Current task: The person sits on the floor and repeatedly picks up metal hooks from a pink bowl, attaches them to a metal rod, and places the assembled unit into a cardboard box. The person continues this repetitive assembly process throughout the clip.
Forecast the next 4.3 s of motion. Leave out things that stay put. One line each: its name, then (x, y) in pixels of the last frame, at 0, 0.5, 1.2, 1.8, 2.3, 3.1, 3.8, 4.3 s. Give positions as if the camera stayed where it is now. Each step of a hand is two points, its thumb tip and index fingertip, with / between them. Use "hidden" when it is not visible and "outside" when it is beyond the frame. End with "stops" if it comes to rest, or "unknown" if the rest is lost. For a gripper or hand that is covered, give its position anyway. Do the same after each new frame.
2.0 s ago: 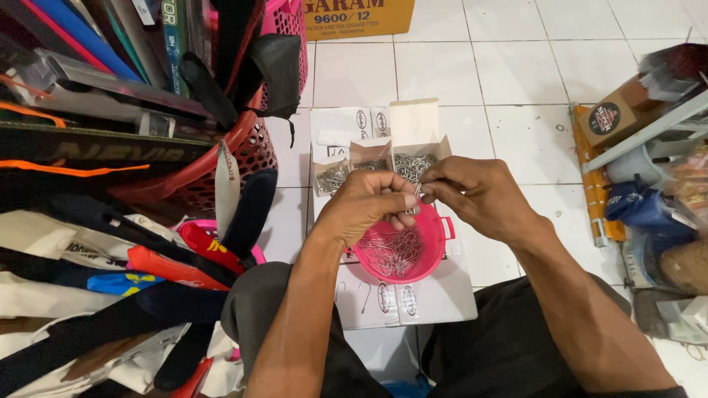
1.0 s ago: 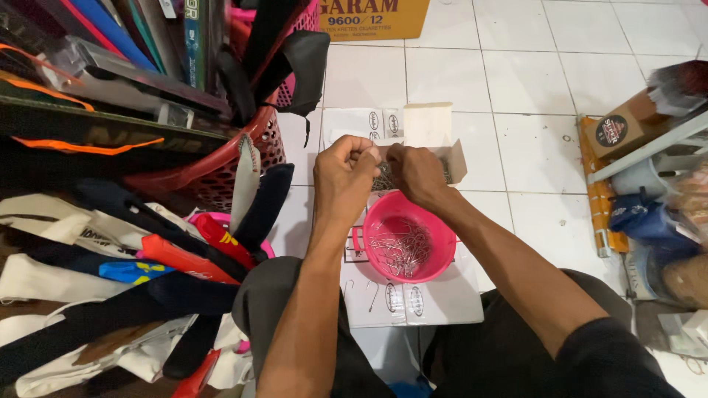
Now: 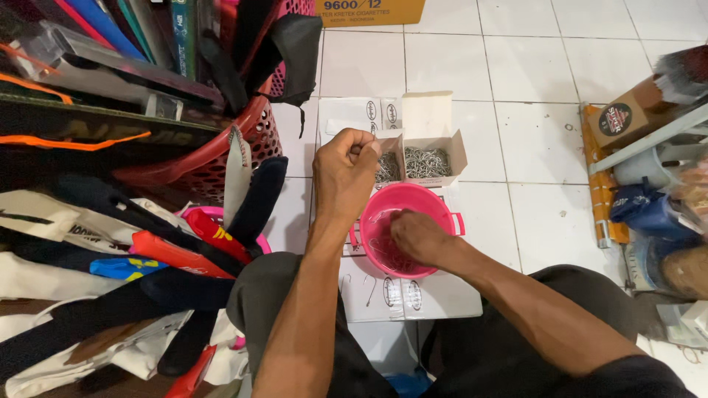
silver fishing hook: (374, 140) (396, 158) (407, 167) (412, 159) (416, 159) (423, 157) (362, 125) (365, 129)
silver fishing hook: hidden (412, 205) (427, 181) (424, 169) (422, 169) (432, 158) (393, 165) hidden
left hand: (374, 148)/(380, 149) (394, 163)/(399, 158) (409, 168)/(410, 164) (413, 163)/(413, 158) (418, 162)/(419, 158) (424, 159)/(425, 153) (360, 133)/(365, 130) (363, 135)/(369, 133)
right hand: (391, 238)/(398, 242) (418, 213)/(410, 212) (435, 178)/(426, 170) (431, 171)/(425, 168) (424, 174)/(418, 167) (434, 169)/(434, 171) (406, 177)/(409, 178) (400, 238)/(392, 236)

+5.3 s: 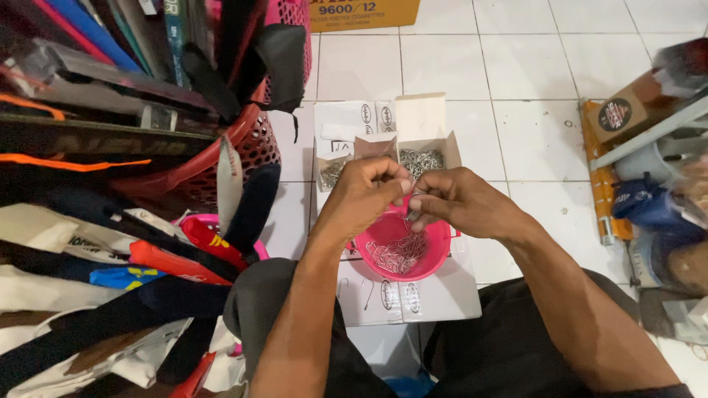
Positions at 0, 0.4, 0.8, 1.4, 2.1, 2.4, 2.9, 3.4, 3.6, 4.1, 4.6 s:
silver fishing hook: (406, 182) (409, 177) (398, 155) (411, 172) (360, 141) (365, 142) (366, 144) (374, 151) (385, 160) (397, 180) (402, 191)
silver fishing hook: (410, 216) (414, 202) (407, 176) (415, 173) hidden hidden hidden hidden hidden hidden hidden
tangled silver fishing hooks: hidden hidden hidden hidden hidden hidden hidden hidden (409, 222) (406, 214) (412, 206)
left hand: (407, 185)/(412, 181) (414, 181)/(419, 178) (395, 160)/(402, 158) (411, 176)/(414, 170) (357, 149)/(363, 148) (364, 152)/(368, 151) (364, 153)/(369, 153) (373, 159)/(378, 158) (381, 168)/(386, 166) (394, 186)/(402, 183) (398, 195)/(406, 195)
right hand: (410, 203)/(406, 208) (413, 195)/(411, 198) (406, 186)/(405, 188) (417, 182)/(418, 183) (380, 194)/(388, 189) (403, 273)/(413, 268) (398, 236)/(401, 238) (405, 226)/(405, 228) (410, 212)/(407, 223) (418, 222)/(406, 222) (422, 210)/(411, 214)

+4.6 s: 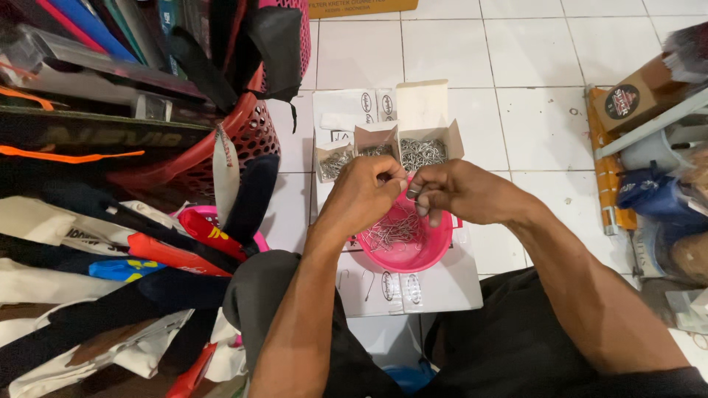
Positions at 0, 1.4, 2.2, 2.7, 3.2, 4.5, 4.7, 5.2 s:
silver fishing hook: (403, 181) (403, 179) (405, 177) (406, 179) (408, 181) (411, 177) (415, 176) (420, 173)
tangled silver fishing hooks: (413, 197) (415, 187) (413, 185) (417, 181) (419, 180) (415, 177) (420, 179) (429, 177)
left hand: (399, 185)/(407, 185) (400, 178)/(407, 180) (401, 180)/(410, 178) (405, 177)/(412, 176) (406, 179)/(413, 178) (416, 181)/(426, 177) (417, 177)/(422, 175) (420, 173)/(423, 171)
right hand: (424, 201)/(412, 205) (429, 185)/(419, 182) (431, 179)/(431, 174) (432, 183)/(431, 183) (435, 175)/(429, 183) (423, 173)/(431, 182) (426, 170)/(424, 183) (437, 172)/(424, 179)

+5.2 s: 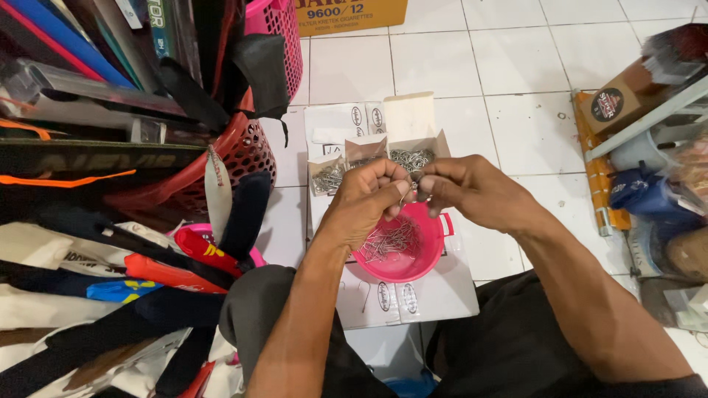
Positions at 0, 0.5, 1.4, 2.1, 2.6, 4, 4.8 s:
silver fishing hook: (406, 185) (406, 186) (386, 166) (381, 160) (378, 163) (401, 184) (350, 149)
tangled silver fishing hooks: (415, 188) (412, 192) (408, 209) hidden hidden hidden hidden
silver fishing hook: hidden hidden hidden hidden hidden (415, 175) (368, 169)
left hand: (406, 185)/(409, 183) (407, 187)/(409, 181) (383, 168)/(387, 163) (379, 168)/(382, 163) (378, 167)/(381, 161) (404, 187)/(404, 183) (351, 154)/(352, 149)
right hand: (422, 183)/(411, 190) (414, 191)/(413, 194) (414, 198)/(408, 197) (392, 237)/(392, 232) (413, 226)/(415, 223) (419, 173)/(417, 177) (380, 178)/(377, 178)

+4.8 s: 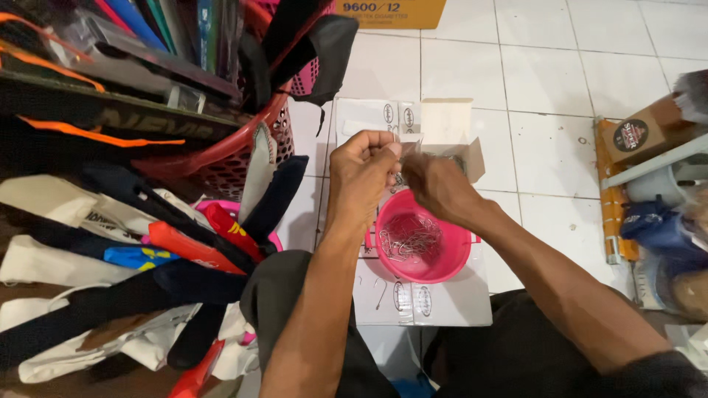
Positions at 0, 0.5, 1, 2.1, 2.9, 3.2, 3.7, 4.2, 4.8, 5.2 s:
silver fishing hook: (396, 144) (404, 146) (409, 150) (427, 162) (432, 163) (430, 165) (393, 140) (395, 142) (401, 146) (408, 156)
silver fishing hook: hidden hidden hidden (440, 185) (440, 172) (437, 173) (400, 168) hidden hidden hidden
left hand: (397, 149)/(397, 144) (403, 155)/(404, 150) (407, 160)/(410, 153) (428, 172)/(430, 167) (435, 168)/(434, 160) (434, 168)/(433, 161) (392, 147)/(395, 145) (393, 148)/(399, 146) (396, 154)/(403, 152) (405, 164)/(412, 161)
right hand: (412, 178)/(408, 177) (416, 237)/(417, 238) (434, 240)/(423, 231) (448, 193)/(446, 194) (441, 179)/(438, 178) (437, 179)/(434, 177) (412, 179)/(418, 173) (412, 236)/(411, 236) (425, 228)/(426, 233) (433, 219)/(430, 219)

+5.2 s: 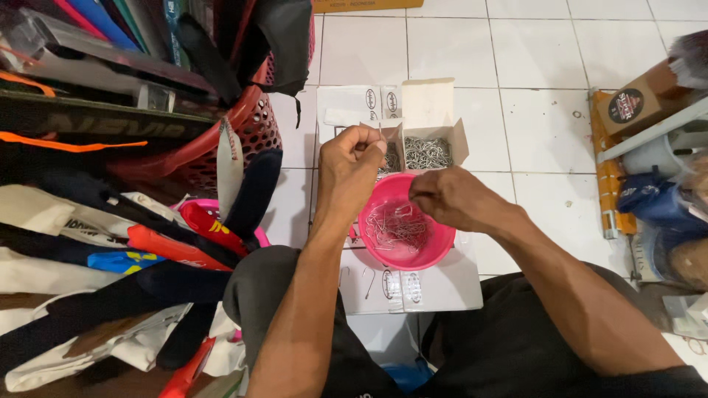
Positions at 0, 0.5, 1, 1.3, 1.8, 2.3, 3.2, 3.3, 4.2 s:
silver fishing hook: (382, 140) (398, 162) (401, 171) (401, 175) (405, 182) (411, 167) (378, 138) (367, 131) (368, 130)
silver fishing hook: (408, 209) (408, 186) (411, 194) (409, 199) (409, 206) (417, 177) (411, 167) (407, 161) hidden
left hand: (379, 149)/(387, 145) (399, 166)/(404, 164) (401, 172)/(406, 171) (398, 174)/(405, 172) (398, 179)/(405, 180) (412, 168)/(411, 161) (376, 143)/(383, 137) (365, 140)/(373, 133) (363, 141)/(372, 137)
right hand: (416, 204)/(414, 203) (429, 185)/(422, 188) (429, 185)/(432, 189) (426, 198)/(430, 202) (415, 218)/(416, 223) (421, 183)/(422, 189) (417, 169)/(415, 167) (413, 166)/(413, 166) (391, 219)/(384, 211)

